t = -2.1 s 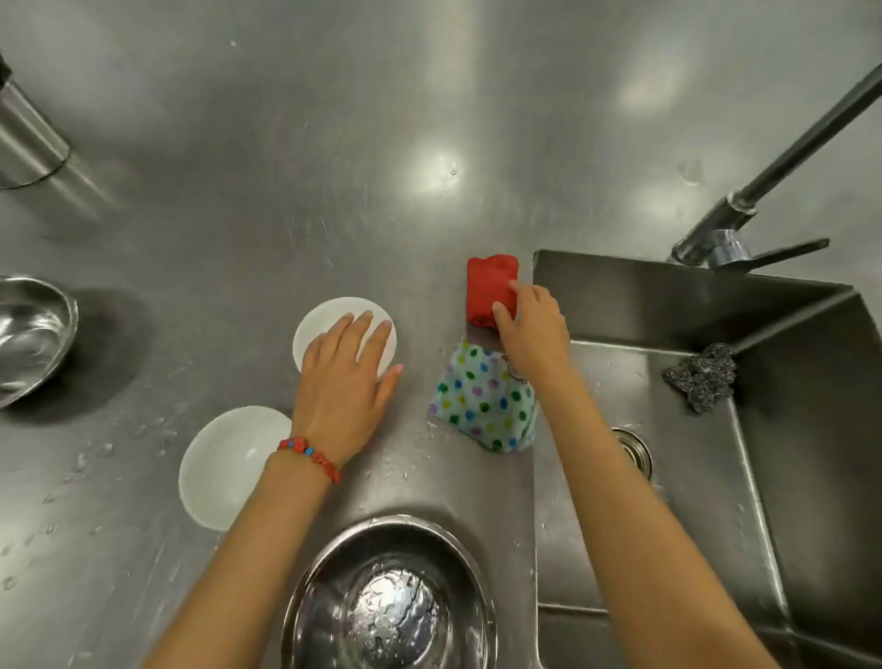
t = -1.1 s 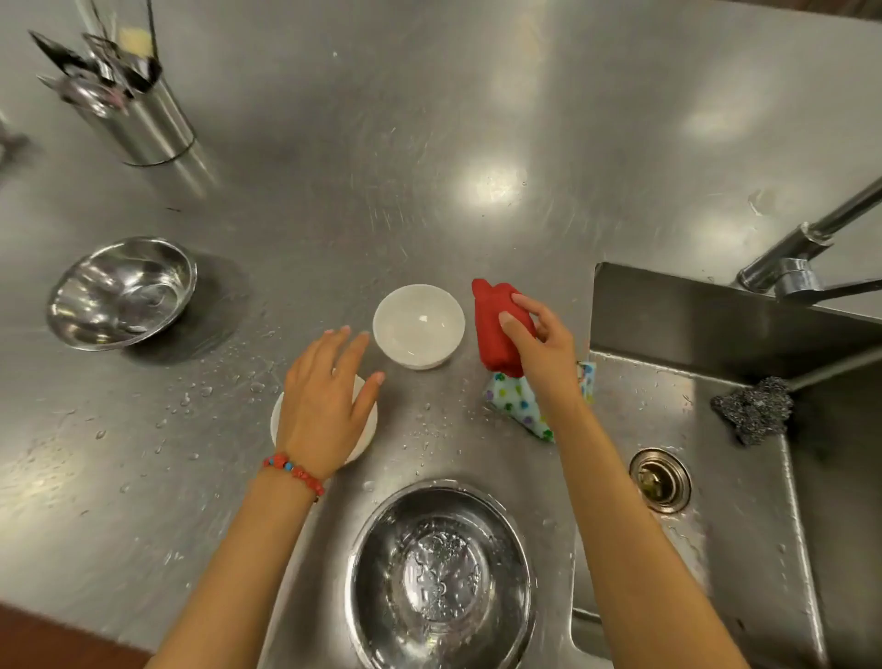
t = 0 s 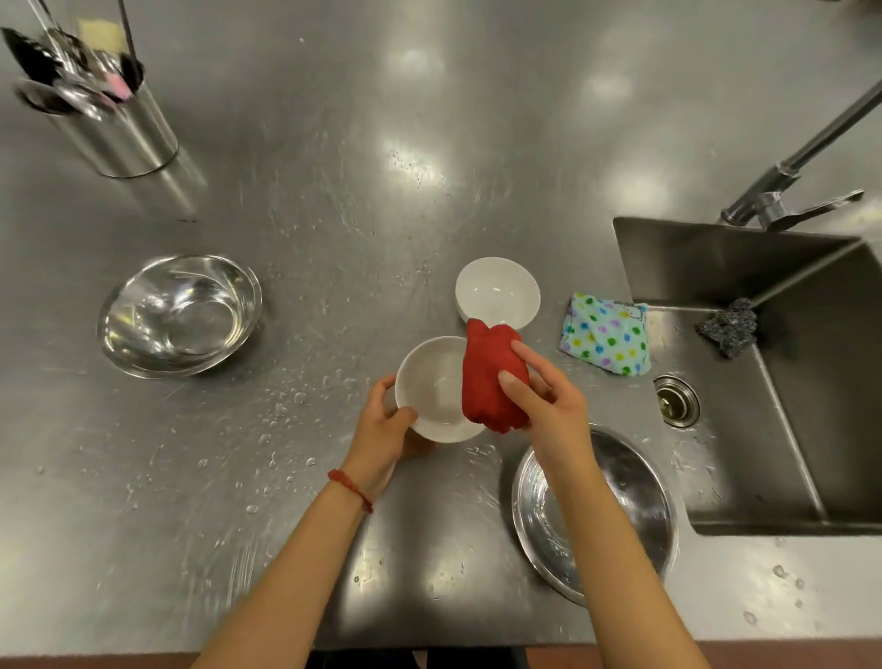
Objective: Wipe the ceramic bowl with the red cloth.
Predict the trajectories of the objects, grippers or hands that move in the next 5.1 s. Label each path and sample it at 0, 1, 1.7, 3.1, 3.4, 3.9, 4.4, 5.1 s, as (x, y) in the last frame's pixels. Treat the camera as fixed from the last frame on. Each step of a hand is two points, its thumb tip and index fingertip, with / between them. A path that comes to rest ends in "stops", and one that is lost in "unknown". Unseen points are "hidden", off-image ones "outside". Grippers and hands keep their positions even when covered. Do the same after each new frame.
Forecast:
red cloth: (492, 375) (453, 402) (462, 453) (545, 319) (555, 293) (551, 275) (498, 314) (507, 302)
white ceramic bowl: (444, 389) (468, 415) (471, 445) (438, 395) stops
white ceramic bowl: (498, 294) (498, 294) (498, 294) (498, 294) (498, 294) (508, 273) (513, 303) (523, 314)
left hand: (415, 409)/(411, 376) (430, 401)/(448, 367) (437, 421)/(458, 393) (403, 332)/(406, 354) (463, 277)/(459, 270) (485, 274)/(492, 241) (484, 275)/(502, 255) (489, 291)/(501, 269)
right hand: (497, 375)/(513, 340) (459, 417)/(451, 382) (455, 454)/(443, 442) (548, 320)/(554, 297) (558, 292)/(563, 272) (552, 276)/(563, 251) (497, 317)/(493, 310) (515, 299)/(503, 284)

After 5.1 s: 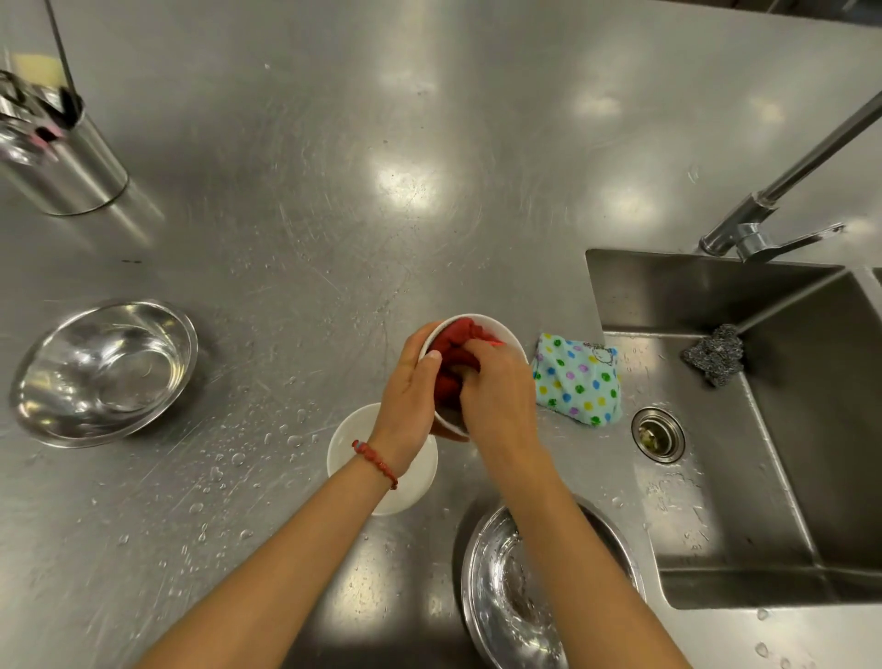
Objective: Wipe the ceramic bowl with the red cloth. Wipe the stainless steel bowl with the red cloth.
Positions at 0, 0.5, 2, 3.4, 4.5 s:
red cloth: (456, 359) (517, 356) (572, 572) (525, 566) (547, 531)
white ceramic bowl: (473, 372) (484, 365) (471, 350) stops
stainless steel bowl: (549, 590) (549, 590) (549, 590) (531, 567) (532, 563)
left hand: (433, 350)/(448, 324) (450, 328)/(465, 320) (472, 551)/(466, 538) (449, 553)/(462, 605) (455, 534)/(461, 586)
right hand: (463, 356)/(452, 338) (521, 353)/(518, 328) (569, 584)/(574, 547) (521, 582)/(521, 547) (557, 535)/(554, 516)

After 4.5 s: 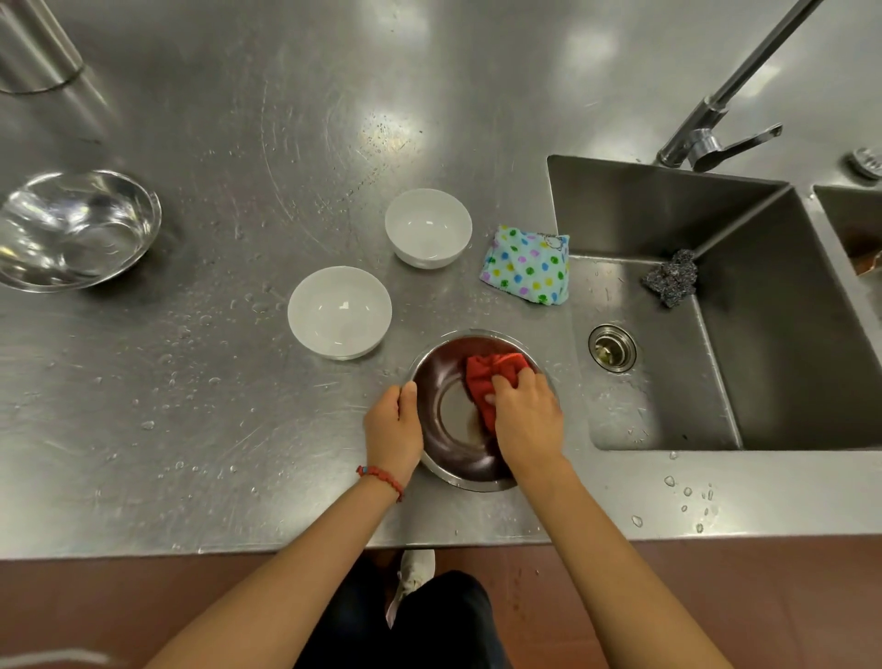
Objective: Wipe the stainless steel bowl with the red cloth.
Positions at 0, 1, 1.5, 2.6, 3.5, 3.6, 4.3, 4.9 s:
red cloth: (492, 385) (492, 461) (537, 359) (400, 367) (68, 236) (71, 228) (101, 210) (84, 238)
stainless steel bowl: (477, 410) (481, 413) (479, 414) (500, 417) stops
left hand: (406, 379)/(408, 413) (408, 389)/(416, 424) (410, 389)/(418, 422) (307, 383)/(309, 384) outside outside outside (10, 233)/outside
right hand: (499, 385)/(500, 375) (489, 481)/(490, 456) (528, 360)/(541, 342) (400, 353)/(399, 339) (59, 226)/(75, 206) (56, 221)/(89, 207) (99, 213)/(119, 209) (70, 236)/(88, 226)

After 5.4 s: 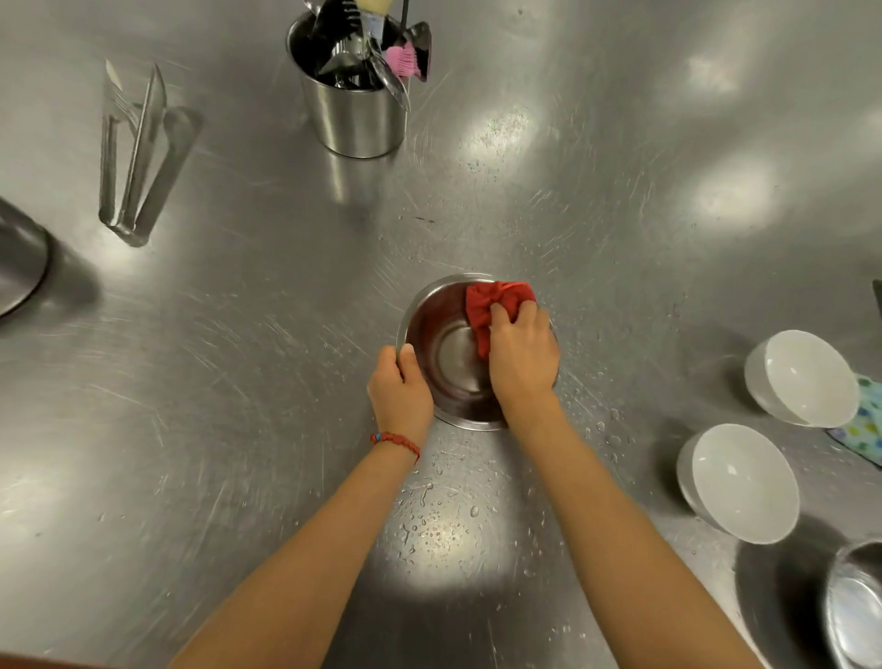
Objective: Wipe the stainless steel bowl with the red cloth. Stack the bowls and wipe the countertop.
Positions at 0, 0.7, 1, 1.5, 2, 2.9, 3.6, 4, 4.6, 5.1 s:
red cloth: (493, 310) (498, 397) (489, 396) (541, 297) (456, 308) (623, 434) outside outside outside (870, 320)
stainless steel bowl: (475, 350) (492, 363) (494, 362) (495, 363) (501, 370) (470, 369) stops
left hand: (400, 341)/(409, 372) (414, 347)/(421, 375) (415, 347)/(424, 373) (420, 343)/(428, 372) (423, 344)/(428, 370) (505, 417)/(488, 388) (844, 545)/(827, 496) outside outside (878, 387)/(862, 356)
right hand: (509, 324)/(503, 307) (506, 393)/(499, 392) (492, 394)/(483, 388) (542, 299)/(551, 286) (464, 319)/(456, 292) (631, 430)/(635, 405) outside outside outside (879, 319)/(877, 300)

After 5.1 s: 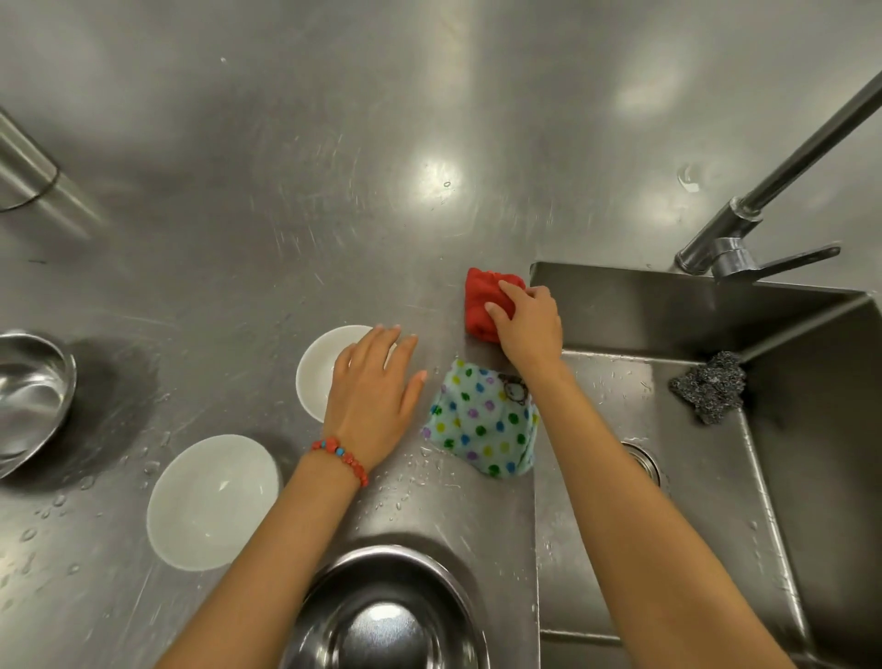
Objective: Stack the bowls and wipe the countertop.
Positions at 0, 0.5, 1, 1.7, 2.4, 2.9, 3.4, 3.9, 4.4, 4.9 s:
white ceramic bowl: (214, 501) (214, 501) (223, 496) (224, 495) (226, 535) (262, 614) outside (374, 663) outside (174, 597)
white ceramic bowl: (339, 371) (339, 371) (346, 377) (327, 426) outside outside outside outside outside outside
stainless steel bowl: (386, 624) (386, 624) (386, 624) (386, 624) (386, 624) (386, 624) (393, 660) outside outside (214, 595)
left hand: (415, 375)/(406, 343) (319, 444)/(311, 407) (173, 478)/(171, 446) (171, 507)/(179, 470) (168, 533)/(182, 502) (197, 604)/(219, 568) (310, 668)/(338, 609) (310, 617)/(319, 580) (280, 625)/(285, 629) (85, 586)/(89, 577)
right hand: (491, 301)/(504, 281) (410, 385)/(425, 366) (380, 393)/(394, 371) (382, 442)/(391, 406) outside/(435, 637) outside/(426, 651) outside outside outside (311, 613)/(274, 638)

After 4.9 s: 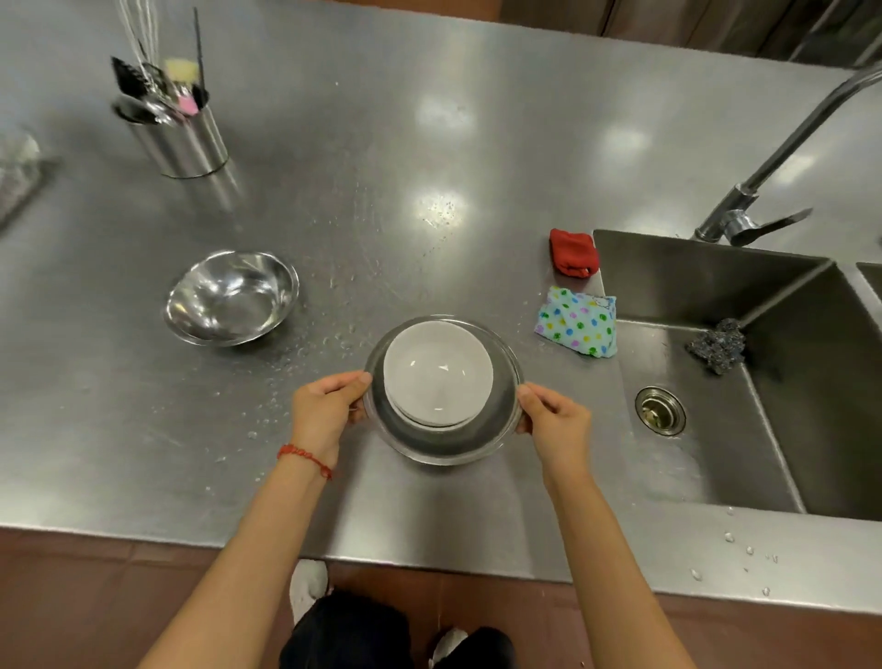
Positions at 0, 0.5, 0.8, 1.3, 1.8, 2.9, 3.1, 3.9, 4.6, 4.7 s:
white ceramic bowl: (438, 372) (265, 296) (253, 291) (250, 299) (218, 266) (140, 241) stops
white ceramic bowl: (437, 426) (218, 324) (208, 309) (212, 312) (166, 277) (110, 246) (100, 241) hidden hidden hidden
stainless steel bowl: (442, 392) (271, 313) (258, 305) (259, 311) (227, 280) (158, 251) stops
stainless steel bowl: (232, 298) (232, 298) (232, 298) (240, 298) (200, 264) (127, 236) (127, 236) hidden hidden hidden
polka-dot cloth: (577, 321) (577, 321) (577, 321) (577, 321) (577, 321) (577, 321) (577, 321) (577, 321) (563, 315) (540, 311)
left hand: (368, 376)/(370, 371) (172, 296)/(173, 290) (169, 287)/(172, 287) (174, 293)/(170, 288) (130, 265)/(132, 259) (121, 223)/(125, 219) (233, 278)/(234, 260) (436, 342)/(434, 320) (435, 331)/(433, 308) (419, 327)/(417, 304)
right hand: (516, 391)/(509, 388) (317, 302)/(316, 314) (298, 289)/(295, 304) (295, 286)/(292, 284) (261, 260)/(258, 275) (242, 265)/(257, 257) (325, 296)/(341, 286) (570, 294)/(597, 284) (566, 295)/(586, 300) (543, 290)/(561, 295)

